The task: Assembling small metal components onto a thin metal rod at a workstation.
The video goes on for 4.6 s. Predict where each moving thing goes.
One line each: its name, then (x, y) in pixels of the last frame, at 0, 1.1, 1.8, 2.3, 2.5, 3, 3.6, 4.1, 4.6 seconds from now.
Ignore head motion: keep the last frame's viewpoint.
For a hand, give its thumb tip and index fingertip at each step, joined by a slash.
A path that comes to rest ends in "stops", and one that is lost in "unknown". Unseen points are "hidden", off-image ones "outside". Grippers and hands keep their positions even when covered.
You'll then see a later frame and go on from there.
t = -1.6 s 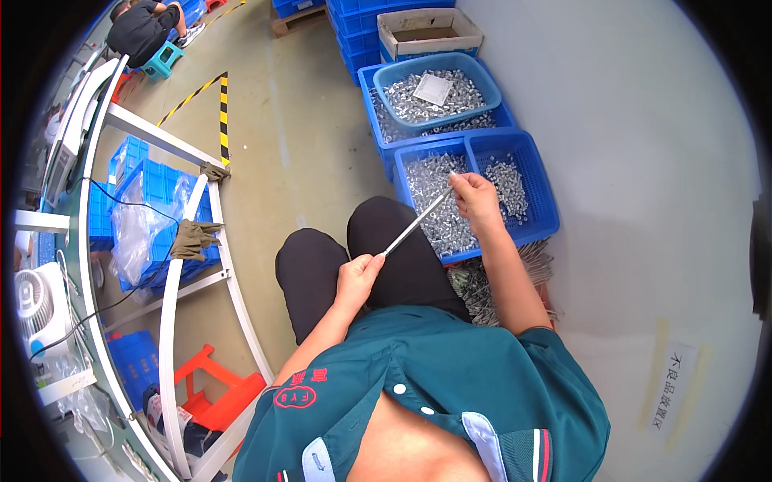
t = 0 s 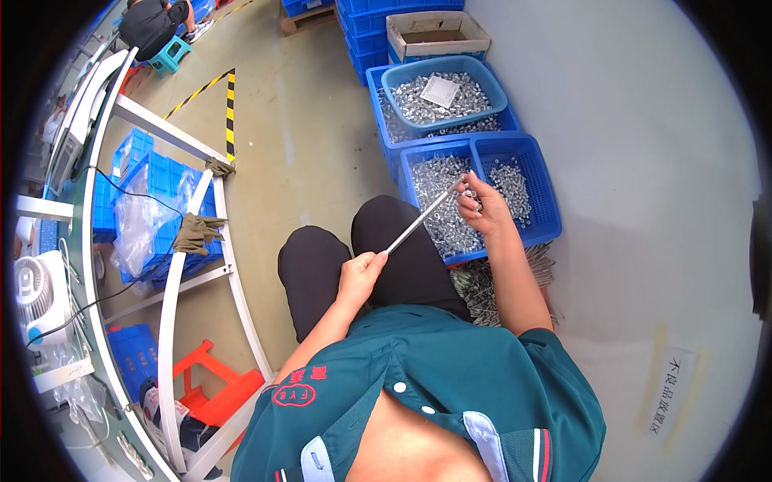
right hand: (470, 176)/(464, 180) (473, 167)/(465, 176) (453, 183)/(443, 186) (473, 174)/(465, 179) (472, 169)/(463, 176) (467, 169)/(460, 179) (461, 172)/(452, 178) (471, 178)/(463, 179) (471, 169)/(465, 177)

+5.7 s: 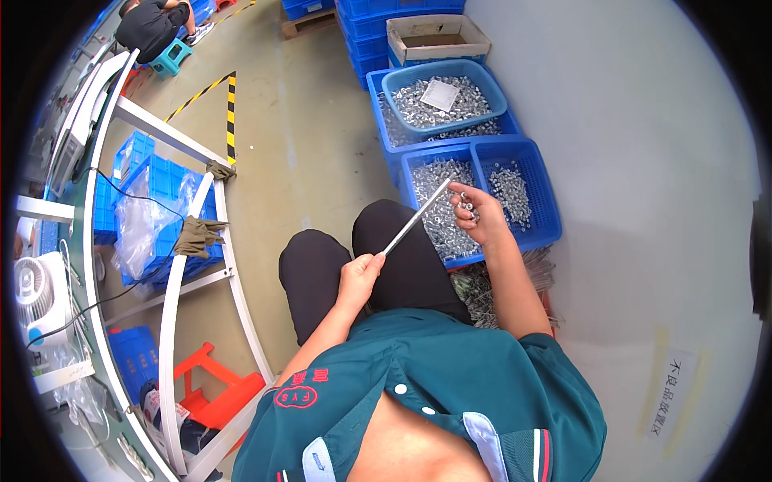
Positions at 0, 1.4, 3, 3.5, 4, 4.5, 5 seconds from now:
thin metal rod: (417, 216) (422, 223) (470, 224) (405, 196) (409, 216) (415, 222) (417, 225)
handful of small metal nuts: (467, 206) (465, 198) (494, 202) (479, 205) (464, 213) (461, 198) (464, 193)
left hand: (381, 255)/(377, 275) (383, 259)/(376, 277) (452, 240)/(448, 251) (375, 248)/(375, 265) (372, 264)/(372, 281) stops
right hand: (466, 186)/(453, 183) (456, 182)/(448, 183) (496, 184)/(486, 193) (480, 180)/(474, 185) (461, 196)/(457, 194) (463, 184)/(452, 179) (466, 177)/(453, 178)

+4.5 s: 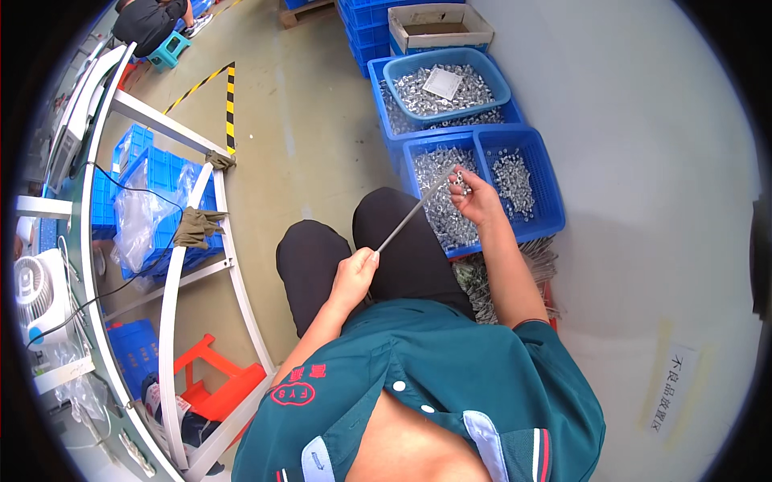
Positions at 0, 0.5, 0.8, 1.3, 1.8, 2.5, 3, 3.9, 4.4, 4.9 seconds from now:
right hand: (463, 172)/(452, 167) (466, 164)/(453, 166) (464, 167)/(453, 170) (452, 185)/(443, 184) (472, 156)/(466, 166) (463, 176)/(449, 173) (475, 154)/(468, 165) (452, 173)/(437, 176) (477, 154)/(467, 163) (476, 159)/(464, 160)

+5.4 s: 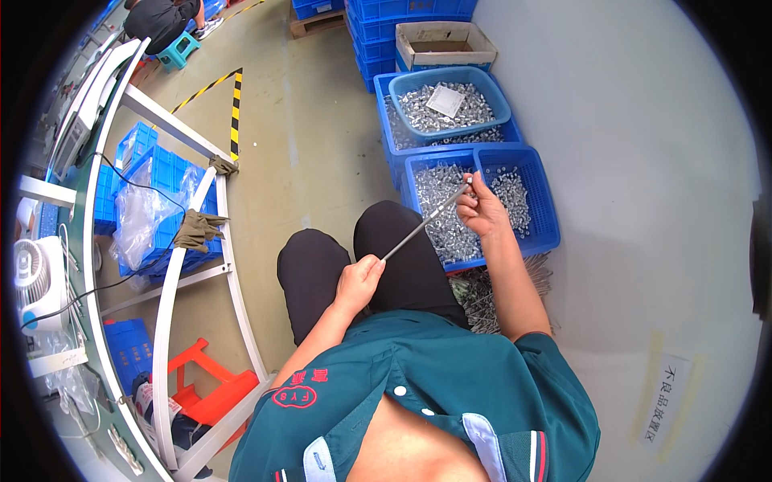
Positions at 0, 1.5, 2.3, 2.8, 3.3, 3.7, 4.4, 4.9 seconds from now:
handful of small metal nuts: (473, 194) (470, 208) (475, 195) (435, 225) (459, 220) (474, 199) (467, 216) (477, 196)
right hand: (478, 173)/(467, 178) (467, 194)/(456, 192) (470, 177)/(463, 190) (423, 213)/(418, 221) (454, 203)/(447, 204) (475, 175)/(465, 185) (461, 203)/(454, 196) (477, 180)/(472, 172)

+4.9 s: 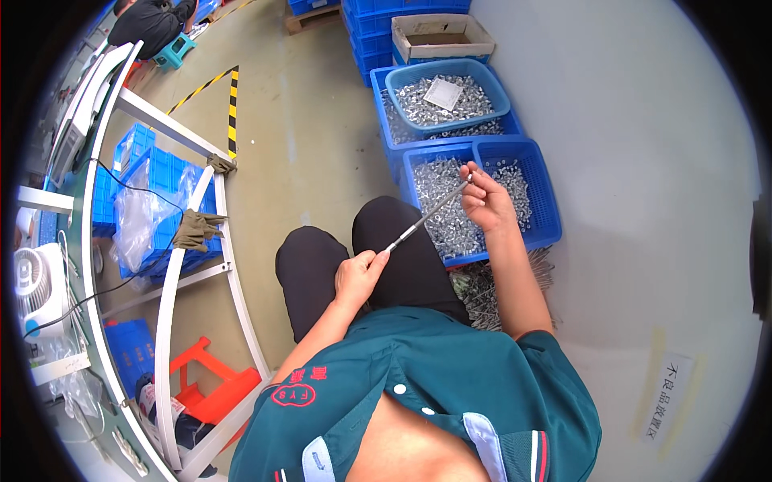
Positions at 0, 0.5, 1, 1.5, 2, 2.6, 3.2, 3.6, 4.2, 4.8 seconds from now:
handful of small metal nuts: (476, 190) (457, 201) (473, 194) (474, 192) (457, 199) (477, 194) (475, 198) (448, 221) (473, 193) (475, 195)
right hand: (476, 174)/(471, 166) (455, 184)/(442, 177) (471, 179)/(462, 171) (474, 174)/(466, 172) (457, 183)/(445, 180) (479, 172)/(469, 180) (465, 172)/(462, 186) (438, 215)/(432, 210) (477, 173)/(469, 179) (471, 176)/(465, 179)

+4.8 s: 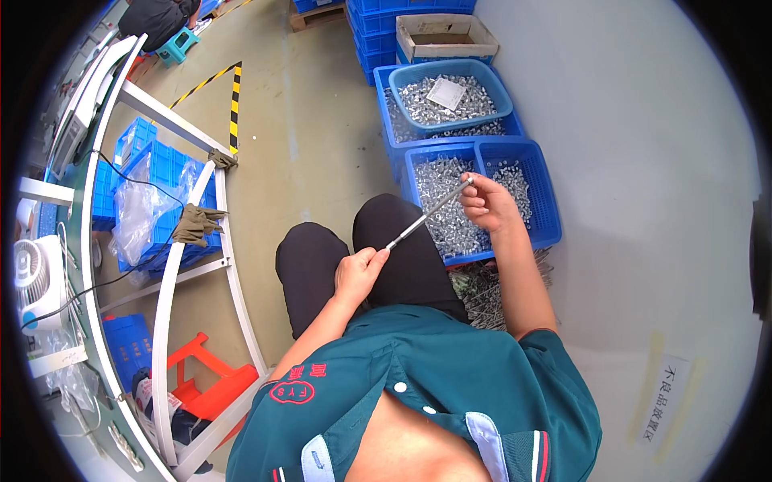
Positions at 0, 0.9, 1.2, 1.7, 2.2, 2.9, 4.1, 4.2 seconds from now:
handful of small metal nuts: (476, 194) (468, 196) (446, 210) (473, 187) (477, 186) (474, 195) (478, 202) (479, 200)
right hand: (473, 175)/(466, 178) (466, 183)/(454, 182) (443, 200)/(434, 199) (469, 173)/(461, 178) (487, 167)/(469, 172) (474, 177)/(465, 180) (478, 185)/(470, 186) (480, 183)/(473, 184)

